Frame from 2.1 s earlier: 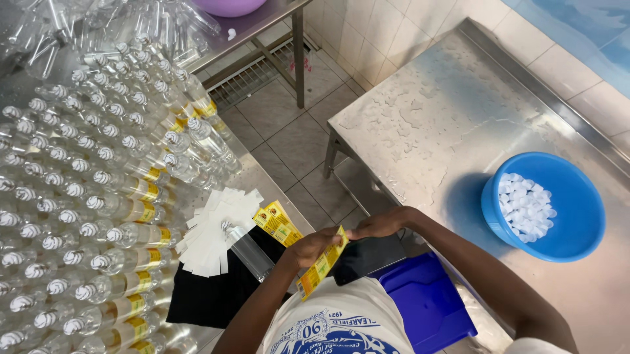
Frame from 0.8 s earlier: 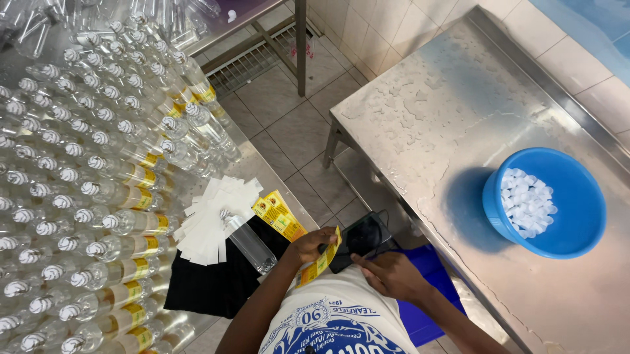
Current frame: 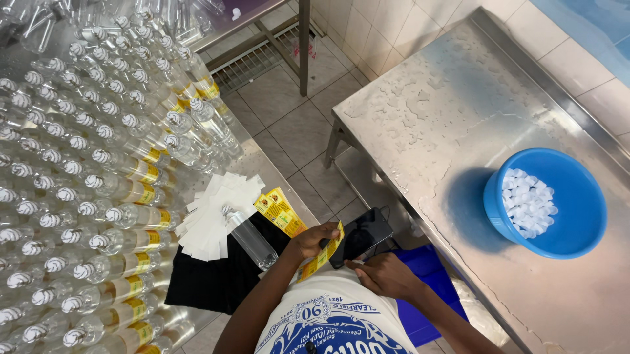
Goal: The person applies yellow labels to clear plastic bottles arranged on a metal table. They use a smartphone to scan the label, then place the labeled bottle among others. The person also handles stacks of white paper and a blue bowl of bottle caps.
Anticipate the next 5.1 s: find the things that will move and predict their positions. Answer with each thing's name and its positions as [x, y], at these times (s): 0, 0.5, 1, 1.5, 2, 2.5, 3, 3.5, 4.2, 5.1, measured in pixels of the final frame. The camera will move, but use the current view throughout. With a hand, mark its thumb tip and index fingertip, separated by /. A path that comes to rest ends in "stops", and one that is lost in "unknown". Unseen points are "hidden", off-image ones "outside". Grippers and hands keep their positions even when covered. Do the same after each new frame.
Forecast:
right hand: [358, 279]/[346, 269] [373, 266]/[362, 251] [374, 261]/[366, 245] [369, 269]/[359, 261] [359, 252]/[352, 233] [367, 267]/[362, 258] [373, 256]/[363, 252] [362, 261]/[351, 243] [352, 258]/[366, 264] [353, 262]/[361, 264]

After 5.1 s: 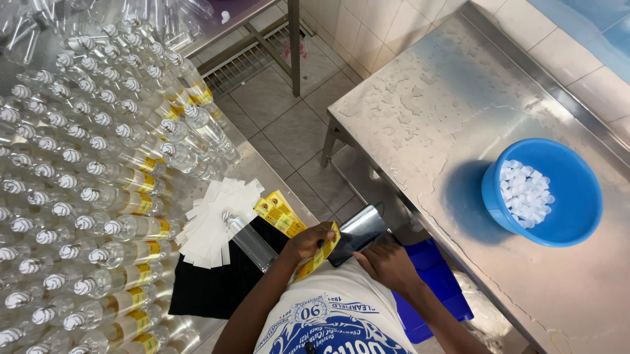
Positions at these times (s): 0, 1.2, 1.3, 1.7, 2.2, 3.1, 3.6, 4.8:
left hand: [340, 236]/[346, 236] [341, 234]/[348, 233] [340, 233]/[347, 232] [337, 232]/[336, 234] [335, 234]/[335, 235] [338, 233]/[348, 229] [337, 233]/[351, 227] [335, 234]/[332, 235]
right hand: [357, 261]/[365, 262] [348, 253]/[343, 234] [352, 255]/[358, 252] [343, 277]/[331, 266] [351, 268]/[344, 255] [347, 272]/[335, 267] [372, 251]/[371, 254] [385, 245]/[374, 233]

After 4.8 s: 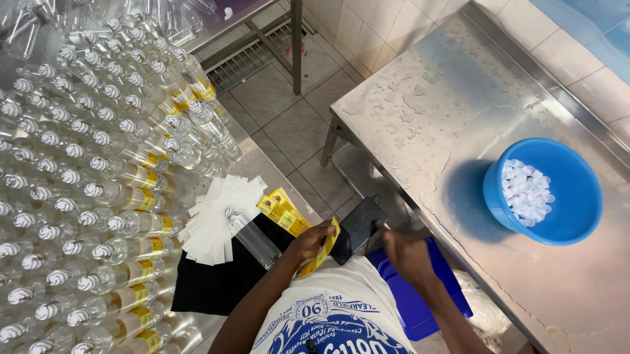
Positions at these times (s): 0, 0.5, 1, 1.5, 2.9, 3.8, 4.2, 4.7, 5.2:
left hand: [340, 232]/[336, 233] [341, 232]/[337, 233] [340, 232]/[335, 234] [341, 234]/[335, 236] [341, 235]/[336, 236] [345, 231]/[360, 224] [339, 231]/[342, 232] stops
right hand: [389, 242]/[378, 231] [360, 267]/[349, 259] [368, 262]/[360, 254] [374, 255]/[376, 260] [364, 259]/[356, 244] [372, 250]/[364, 239] [370, 261]/[360, 249] [371, 264]/[363, 259] [372, 262]/[365, 261]

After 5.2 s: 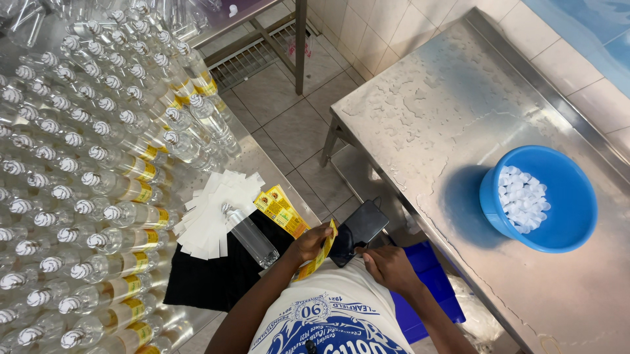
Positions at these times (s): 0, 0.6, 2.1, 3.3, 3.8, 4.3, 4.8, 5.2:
black smartphone: [357, 232] [357, 233] [363, 248] [355, 231] [358, 234] [351, 237] stops
left hand: [338, 232]/[338, 235] [342, 233]/[354, 226] [345, 238]/[356, 232] [337, 225]/[345, 218] [337, 225]/[346, 224] [334, 225]/[341, 228] [338, 225]/[348, 219] [338, 226]/[346, 219]
right hand: [366, 262]/[360, 261] [387, 227]/[379, 223] [376, 234]/[366, 225] [363, 264]/[373, 230] [377, 242]/[375, 229] [366, 243]/[365, 227] [364, 247]/[366, 231] [366, 248]/[367, 233]

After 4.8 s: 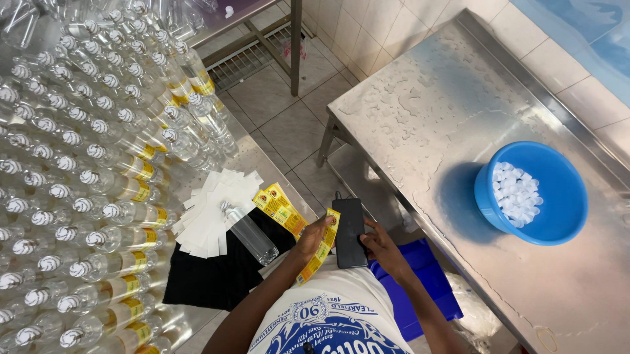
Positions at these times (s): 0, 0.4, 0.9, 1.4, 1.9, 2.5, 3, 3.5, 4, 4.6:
right hand: [363, 241]/[364, 226] [365, 242]/[365, 228] [364, 248]/[366, 229] [365, 248]/[365, 225] [359, 268]/[358, 234] [356, 266]/[355, 236] [363, 266]/[358, 237] [361, 252]/[358, 234] [358, 265]/[355, 233] [362, 247]/[358, 230]

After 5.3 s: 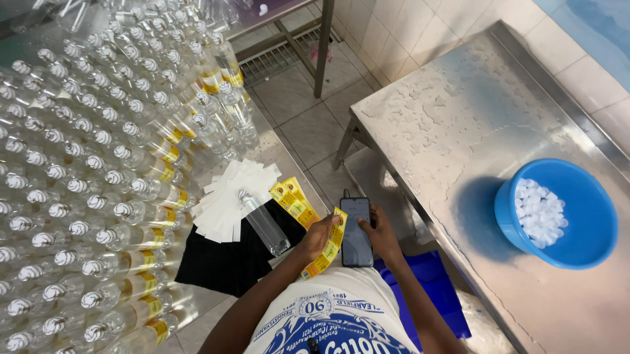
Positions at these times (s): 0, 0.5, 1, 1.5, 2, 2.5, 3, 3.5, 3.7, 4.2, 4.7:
yellow label: [330, 248] [332, 249] [331, 250] [329, 249] [328, 248] [329, 248] [330, 248] [342, 251] [347, 250] [349, 246] [347, 244]
black smartphone: [356, 232] [358, 233] [358, 234] [356, 232] [355, 231] [355, 231] [356, 232] [367, 246] [372, 244] [374, 232] [373, 232]
left hand: [348, 220]/[350, 211] [348, 218]/[353, 210] [353, 221]/[354, 212] [349, 221]/[351, 211] [350, 218]/[352, 207] [349, 222]/[352, 210] [350, 222]/[353, 209] [360, 223]/[373, 217] [365, 225]/[377, 219] [367, 220]/[377, 214] [366, 220]/[374, 216]
right hand: [358, 222]/[364, 210] [369, 221]/[371, 211] [366, 222]/[367, 208] [362, 224]/[363, 207] [362, 218]/[362, 207] [360, 214]/[359, 209] [390, 207]/[374, 185] [393, 229]/[359, 221] [393, 231]/[362, 223] [392, 214]/[375, 187] [396, 207]/[381, 186]

